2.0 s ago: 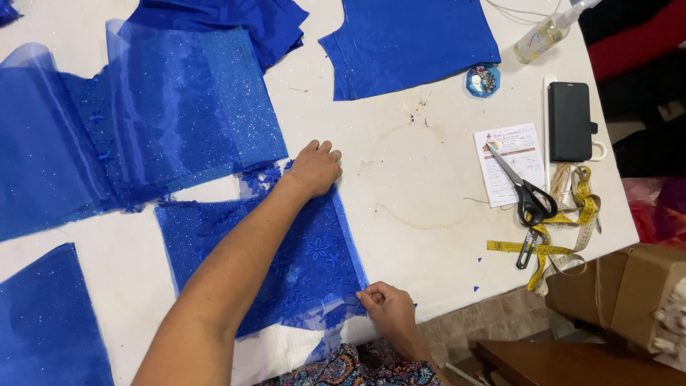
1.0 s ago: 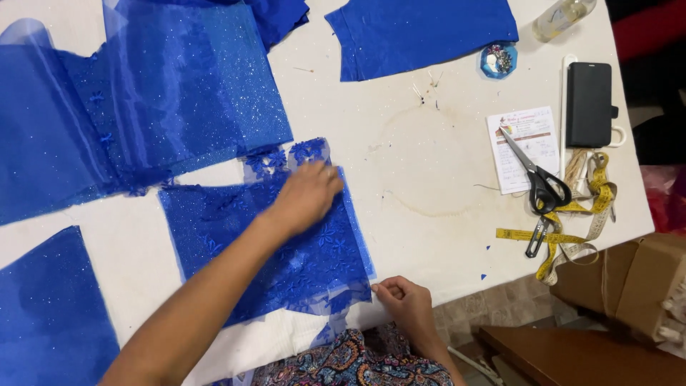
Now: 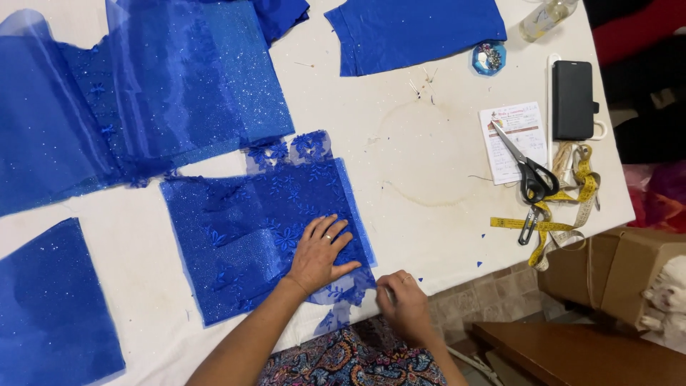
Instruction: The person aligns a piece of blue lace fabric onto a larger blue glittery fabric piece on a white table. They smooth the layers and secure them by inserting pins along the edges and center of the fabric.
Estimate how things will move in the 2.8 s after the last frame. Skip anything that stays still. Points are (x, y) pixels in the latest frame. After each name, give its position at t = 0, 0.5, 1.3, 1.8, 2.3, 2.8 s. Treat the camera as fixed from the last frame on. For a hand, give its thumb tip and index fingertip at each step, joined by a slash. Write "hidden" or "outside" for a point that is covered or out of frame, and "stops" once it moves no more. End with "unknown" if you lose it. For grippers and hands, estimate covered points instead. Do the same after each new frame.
black-handled scissors: (526, 166) (526, 166) (528, 170) (524, 167) (526, 193) (416, 295)
left hand: (361, 264)/(351, 237) (365, 279)/(352, 237) (361, 270)/(353, 235) (358, 281)/(344, 270) (326, 306)/(312, 298) (317, 298)/(309, 280)
right hand: (380, 288)/(377, 286) (384, 306)/(381, 303) (536, 192)/(542, 181) (527, 188)/(540, 179) (528, 220)/(537, 208) (413, 317)/(416, 312)

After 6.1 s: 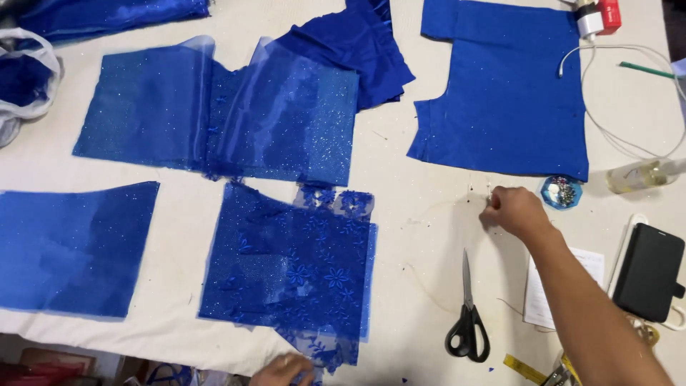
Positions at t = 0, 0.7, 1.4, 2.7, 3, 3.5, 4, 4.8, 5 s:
sewing pin: (490, 194) (368, 228) (369, 227) (370, 230) (369, 228) stops
left hand: (312, 363)/(314, 355) (364, 250)/(363, 231) stops
right hand: (490, 213)/(496, 214) (380, 231)/(377, 231) (378, 234)/(374, 231) (377, 233)/(373, 232) (375, 231)/(372, 231) (371, 228)/(369, 229) (372, 232)/(369, 232) (375, 229)/(375, 224) (367, 228)/(366, 223)

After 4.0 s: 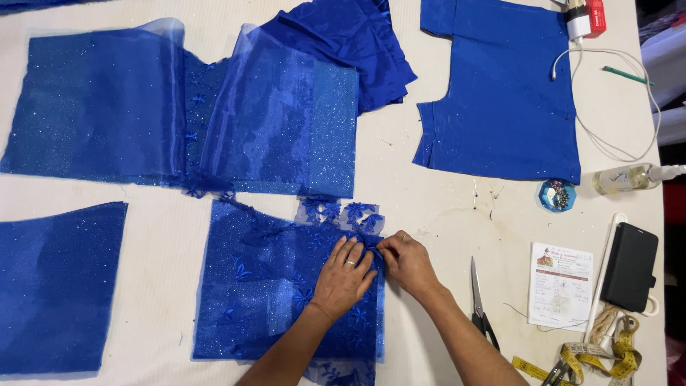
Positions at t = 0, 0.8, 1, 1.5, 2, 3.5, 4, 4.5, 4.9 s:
sewing pin: hidden hidden hidden hidden hidden (365, 324) (351, 298) (338, 239) (337, 238)
left hand: (377, 270)/(371, 252) (377, 270)/(372, 251) (377, 270)/(373, 250) (378, 270)/(376, 249) (378, 270)/(375, 246) (367, 343)/(363, 325) (345, 297)/(342, 299) (344, 271)/(334, 247) (343, 271)/(330, 243)
right hand: (382, 249)/(379, 248) (387, 246)/(387, 241) (377, 245)/(376, 240) (363, 220)/(375, 206) (375, 229)/(370, 217) (370, 328)/(368, 318) (353, 301)/(353, 301) (348, 242)/(344, 240) (343, 239)/(339, 238)

